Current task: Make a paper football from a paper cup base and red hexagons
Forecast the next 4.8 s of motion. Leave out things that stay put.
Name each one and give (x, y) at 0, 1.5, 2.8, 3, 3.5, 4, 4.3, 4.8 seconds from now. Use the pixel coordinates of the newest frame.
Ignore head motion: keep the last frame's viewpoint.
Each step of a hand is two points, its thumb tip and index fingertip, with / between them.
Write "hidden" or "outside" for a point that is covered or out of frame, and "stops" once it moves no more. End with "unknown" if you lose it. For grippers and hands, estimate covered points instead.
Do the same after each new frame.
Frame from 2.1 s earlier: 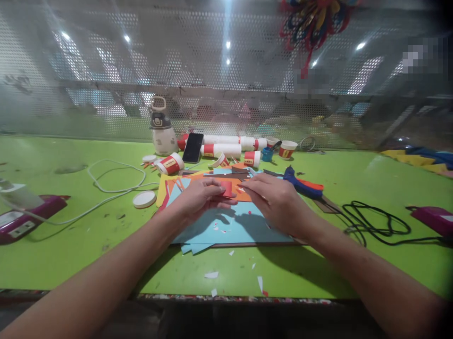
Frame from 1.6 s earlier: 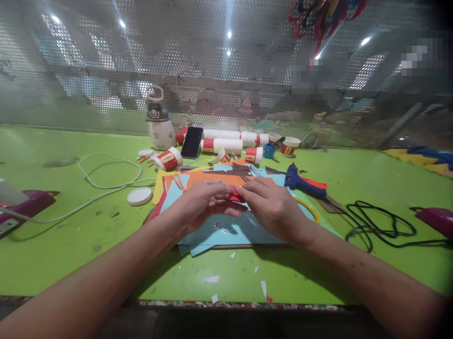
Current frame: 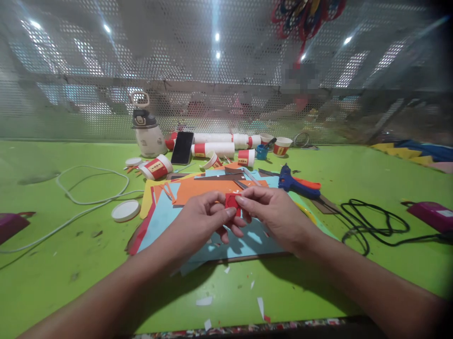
right hand: (235, 199)/(240, 211) (235, 199)/(241, 209) (237, 199)/(241, 208) (237, 199)/(240, 207) (236, 199)/(238, 207) (236, 199)/(238, 208) (244, 188)/(242, 211) (241, 194)/(240, 210)

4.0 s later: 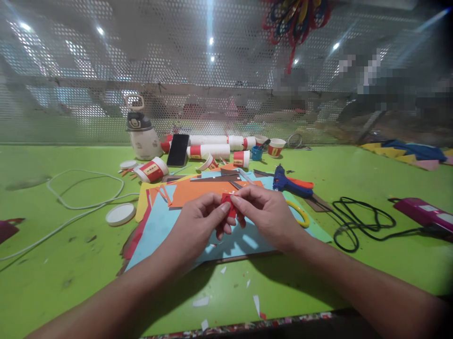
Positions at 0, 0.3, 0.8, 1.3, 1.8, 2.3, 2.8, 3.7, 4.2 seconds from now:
small red paper square: (229, 204) (229, 203) (229, 204) (228, 205) (229, 205) (228, 204) (222, 199) (195, 172) (192, 173)
large scissors with red and yellow handles: (297, 214) (297, 214) (297, 214) (297, 214) (297, 214) (297, 214) (297, 214) (268, 205) (243, 204)
left hand: (237, 204)/(232, 215) (236, 204)/(234, 214) (235, 204)/(237, 215) (234, 205)/(233, 216) (234, 205)/(234, 214) (235, 204)/(235, 213) (228, 198)/(226, 207) (196, 172)/(199, 182) (198, 172)/(196, 182)
right hand: (231, 199)/(233, 208) (239, 189)/(237, 211) (235, 194)/(235, 210) (232, 195)/(235, 210) (229, 202)/(238, 210) (230, 201)/(238, 210) (239, 191)/(242, 201) (279, 212)/(269, 203) (253, 220)/(239, 215)

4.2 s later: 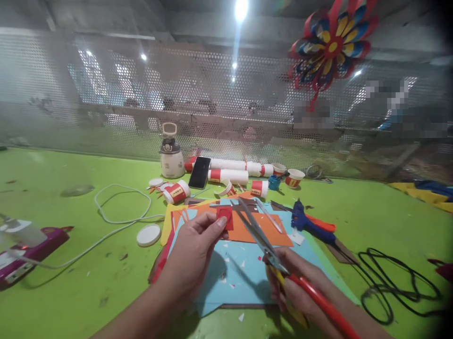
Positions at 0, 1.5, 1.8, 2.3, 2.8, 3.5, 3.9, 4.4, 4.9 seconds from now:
small red paper square: (225, 218) (232, 225) (232, 226) (232, 227) (232, 227) (231, 227) (232, 227) (233, 228) (237, 238)
large scissors with red and yellow handles: (270, 256) (269, 270) (271, 274) (269, 272) (269, 273) (268, 273) (268, 273) (268, 275) (308, 281)
left hand: (231, 219)/(228, 227) (234, 224)/(233, 235) (237, 225)/(232, 236) (234, 225)/(231, 237) (236, 225)/(230, 240) (237, 225)/(233, 236) (237, 226)/(234, 236) (238, 226)/(233, 235) (242, 235)/(236, 245)
right hand: (281, 278)/(263, 263) (271, 292)/(258, 276) (272, 290)/(258, 280) (274, 282)/(260, 287) (274, 285)/(259, 288) (273, 284)/(258, 285) (271, 284)/(256, 283) (267, 286)/(258, 287) (329, 309)/(295, 285)

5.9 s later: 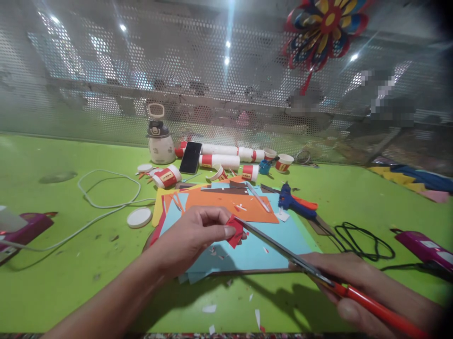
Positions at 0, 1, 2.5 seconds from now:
right hand: (328, 315)/(284, 268) (334, 311)/(296, 289) (318, 307)/(286, 276)

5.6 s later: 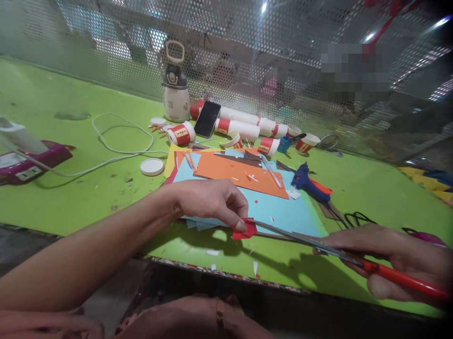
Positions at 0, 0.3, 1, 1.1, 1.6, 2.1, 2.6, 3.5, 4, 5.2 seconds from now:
small red paper square: (245, 229) (248, 225) (257, 233) (259, 232) (271, 197) (280, 192) (276, 191) (258, 173) (254, 153) (249, 153)
large scissors with red and yellow handles: (336, 253) (345, 232) (282, 201) (283, 199) (319, 185) (338, 197) (328, 201) (312, 207) (286, 227) (278, 212)
left hand: (248, 234)/(241, 233) (254, 231)/(247, 231) (263, 237)/(252, 235) (262, 237)/(256, 237) (273, 200)/(275, 203) (290, 200)/(281, 200) (285, 198)/(274, 201) (267, 176)/(255, 180) (264, 157)/(251, 161) (257, 157)/(248, 161)
right hand: (362, 266)/(321, 246) (345, 252)/(327, 238) (260, 234)/(263, 213) (262, 233)/(267, 214) (285, 196)/(291, 184) (293, 197)/(306, 191) (287, 197)/(302, 192) (306, 216)/(288, 209) (300, 244)/(264, 228) (276, 215)/(273, 205)

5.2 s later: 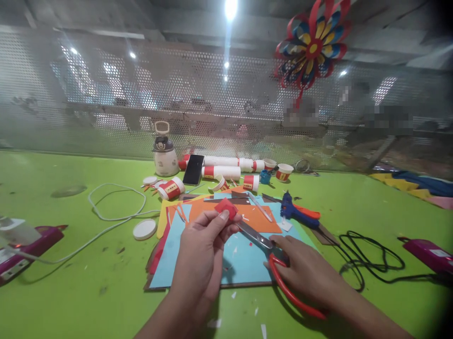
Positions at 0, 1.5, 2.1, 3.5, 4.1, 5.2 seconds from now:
small red paper square: (226, 209) (250, 228) stops
large scissors with red and yellow handles: (275, 251) (286, 269) stops
left hand: (232, 212)/(227, 215) (241, 223)/(252, 232) (257, 232)/(254, 246) (256, 231)/(255, 248) (256, 231)/(256, 246) (259, 234)/(252, 245)
right hand: (273, 256)/(269, 244) (257, 230)/(263, 237) stops

